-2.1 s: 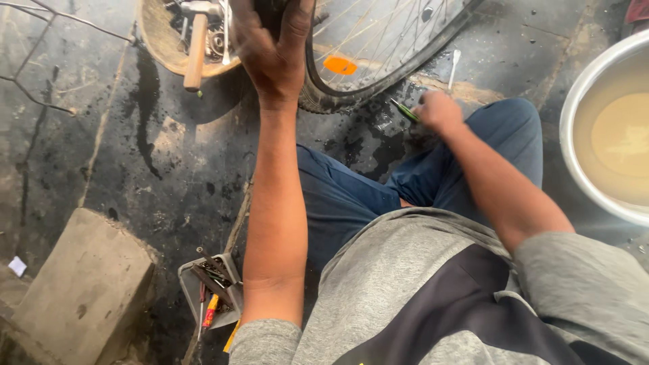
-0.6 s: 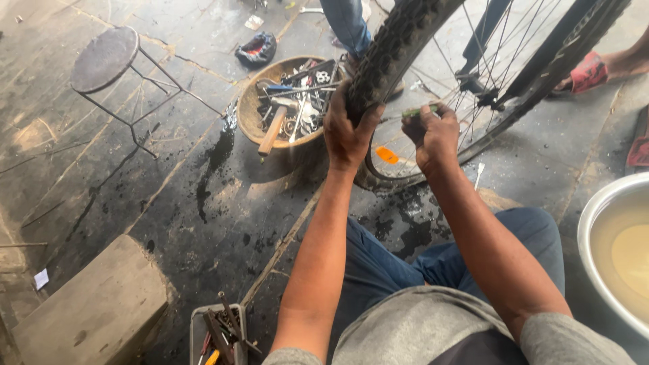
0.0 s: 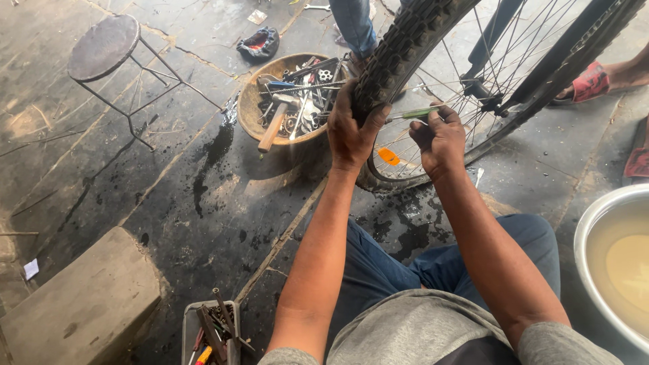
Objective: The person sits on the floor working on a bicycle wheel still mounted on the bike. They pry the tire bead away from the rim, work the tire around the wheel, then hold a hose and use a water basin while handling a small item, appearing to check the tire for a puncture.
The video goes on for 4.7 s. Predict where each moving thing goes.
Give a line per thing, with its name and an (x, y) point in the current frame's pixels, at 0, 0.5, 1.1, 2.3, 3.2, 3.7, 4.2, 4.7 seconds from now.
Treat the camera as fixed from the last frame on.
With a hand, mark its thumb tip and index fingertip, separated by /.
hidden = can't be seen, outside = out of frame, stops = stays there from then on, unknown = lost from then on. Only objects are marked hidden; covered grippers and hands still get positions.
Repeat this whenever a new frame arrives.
green-handled screwdriver: (416, 113) (415, 113) (417, 112) (438, 138) (450, 132) (452, 132) stops
bicycle front wheel with knobby tire: (454, 88) (453, 90) (455, 89) (466, 90) (470, 87) (465, 88) (463, 93) (473, 87)
left hand: (388, 106)/(359, 78) (390, 106)/(361, 80) (390, 105)/(362, 79) (392, 125)/(400, 125) (428, 129)/(436, 137) (433, 132)/(442, 140) (424, 133)/(436, 140) (425, 133)/(438, 135)
right hand: (435, 111)/(434, 105) (436, 110)/(435, 104) (436, 110)/(436, 104) (449, 119)/(439, 125) (457, 112)/(453, 123) (457, 119)/(451, 123) (452, 118)/(440, 120) (464, 110)/(452, 124)

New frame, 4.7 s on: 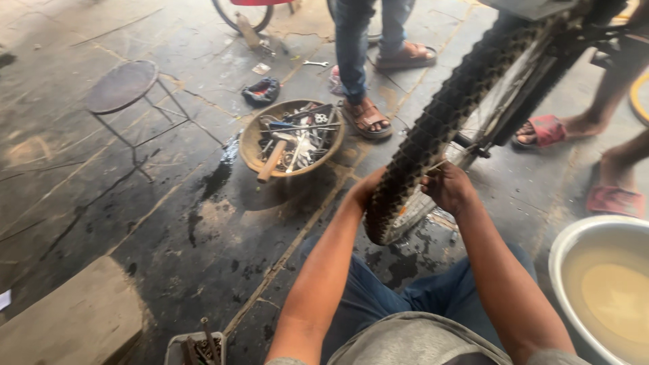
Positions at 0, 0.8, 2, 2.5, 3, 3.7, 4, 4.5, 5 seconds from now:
bicycle front wheel with knobby tire: (446, 132) (449, 138) (436, 148) (424, 169) (429, 166) (440, 152) (443, 144) (445, 143) (449, 133)
left hand: (408, 169)/(419, 171) (409, 167)/(419, 165) (408, 173)/(418, 172) (402, 181)/(411, 178) (406, 186)/(414, 184) (410, 182)/(419, 182) (409, 180)/(420, 184) (409, 183)/(421, 177) (415, 179)/(424, 178)
right hand: (440, 151)/(430, 162) (444, 152)/(431, 162) (441, 159)/(435, 168) (443, 165)/(437, 175) (444, 167)/(438, 172) (440, 168)/(439, 174) (442, 170)/(432, 167) (441, 165)/(430, 167) (435, 159)/(438, 170)

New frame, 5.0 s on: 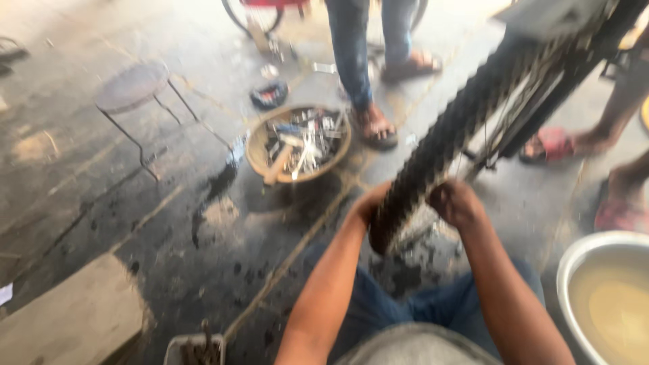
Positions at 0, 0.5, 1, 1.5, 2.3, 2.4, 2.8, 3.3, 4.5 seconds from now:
green-handled screwdriver: hidden hidden (435, 184) (456, 212) hidden hidden hidden hidden hidden
bicycle front wheel with knobby tire: (451, 142) (445, 144) (434, 165) (429, 174) (431, 165) (432, 165) (442, 166) (404, 214) (404, 214)
left hand: (415, 187)/(424, 186) (416, 182)/(424, 183) (389, 174)/(406, 177) (380, 198)/(390, 184) (380, 199)/(384, 186) (380, 199)/(386, 186) (390, 206)/(384, 186) outside/(422, 351) (252, 313)/(228, 303)
right hand: (436, 168)/(438, 179) (436, 167)/(434, 173) (443, 172)/(436, 174) (469, 202)/(461, 203) (438, 212)/(435, 196) (439, 212)/(434, 195) (452, 211)/(453, 198) (471, 248)/(466, 248) (470, 334)/(465, 322)

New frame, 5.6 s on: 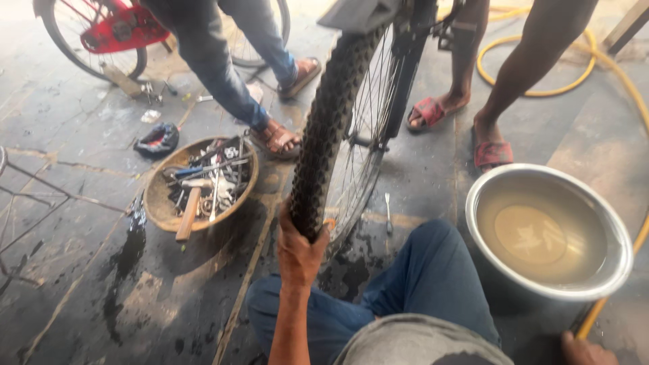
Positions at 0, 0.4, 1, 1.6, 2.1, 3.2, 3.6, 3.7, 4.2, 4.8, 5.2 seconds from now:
bicycle front wheel with knobby tire: (340, 142) (341, 143) (337, 139) (334, 180) (329, 179) (323, 175) (322, 175) (322, 174) (320, 175) (330, 135) (341, 129)
yellow air hose: (593, 314) (645, 221) (596, 157) (440, 228) (456, 228) (458, 222) (461, 218) (461, 218) (463, 214) (486, 203) (502, 201)
left hand: (328, 225)/(285, 196) (314, 204)/(303, 187) (303, 205)/(312, 190) (311, 209)/(314, 197) (306, 211)/(307, 201) (299, 218)/(300, 211) (298, 218)/(298, 211) (299, 218)/(299, 213) (291, 221)/(294, 218) (317, 220)/(276, 200) (322, 209)/(287, 189)
right hand: (545, 323)/(558, 321) (575, 328)/(574, 319) (523, 234)/(532, 209) (352, 241)/(351, 227) (348, 201)/(355, 200) (315, 199)/(304, 203) (315, 197)/(305, 198) (316, 197)/(307, 194) (314, 197)/(306, 190) (340, 204)/(340, 193) (375, 252)/(375, 241)

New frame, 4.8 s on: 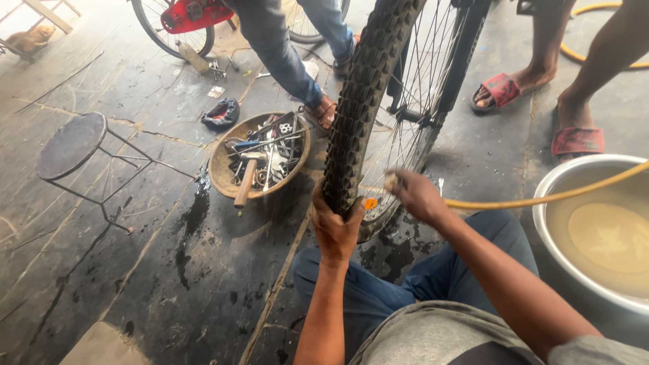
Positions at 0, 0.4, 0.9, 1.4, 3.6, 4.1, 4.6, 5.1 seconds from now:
bicycle front wheel with knobby tire: (383, 117) (394, 110) (397, 116) (394, 128) (411, 103) (401, 117) (392, 132) (390, 131)
yellow air hose: (548, 199) (566, 194) (580, 185) outside outside (610, 179) (514, 211) (508, 188)
left hand: (362, 200)/(325, 178) (368, 189)/(336, 168) (363, 200)/(350, 177) (362, 201)/(351, 179) (371, 145)/(366, 130) (375, 167)/(363, 152) (360, 179)/(361, 154) (345, 174)/(360, 149)
right hand: (387, 187)/(388, 175) (419, 238)/(420, 226) (432, 242)/(434, 228) (431, 246)/(436, 233) (498, 182)/(503, 179) (537, 146)/(538, 137) (380, 164)/(389, 176) (374, 169)/(372, 174)

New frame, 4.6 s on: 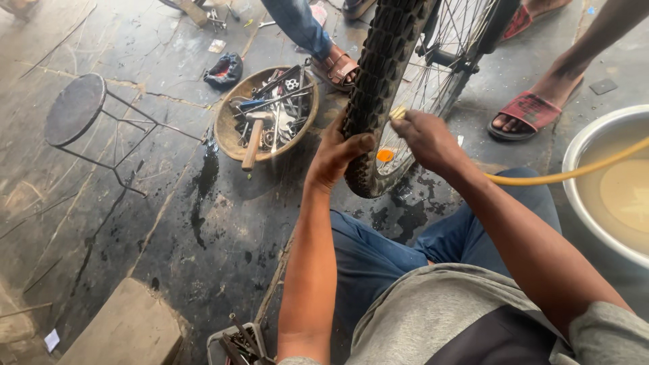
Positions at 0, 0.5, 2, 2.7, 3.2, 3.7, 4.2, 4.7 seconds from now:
bicycle front wheel with knobby tire: (406, 81) (404, 81) (429, 51) (451, 36) (427, 71) (399, 97) (366, 123) (404, 55)
yellow air hose: (568, 175) (564, 145) outside outside stops
left hand: (369, 137)/(370, 109) (352, 132)/(370, 103) (372, 133)/(378, 115) (409, 132)/(404, 104) (378, 166)/(374, 129) (387, 146)/(345, 106) (345, 183)/(305, 148) (373, 171)/(335, 137)
right hand: (391, 120)/(402, 133) (385, 126)/(383, 132) (463, 197)/(464, 186) (602, 163)/(623, 157) outside (418, 170)/(402, 167) (388, 182)/(375, 188) (498, 75)/(491, 63)

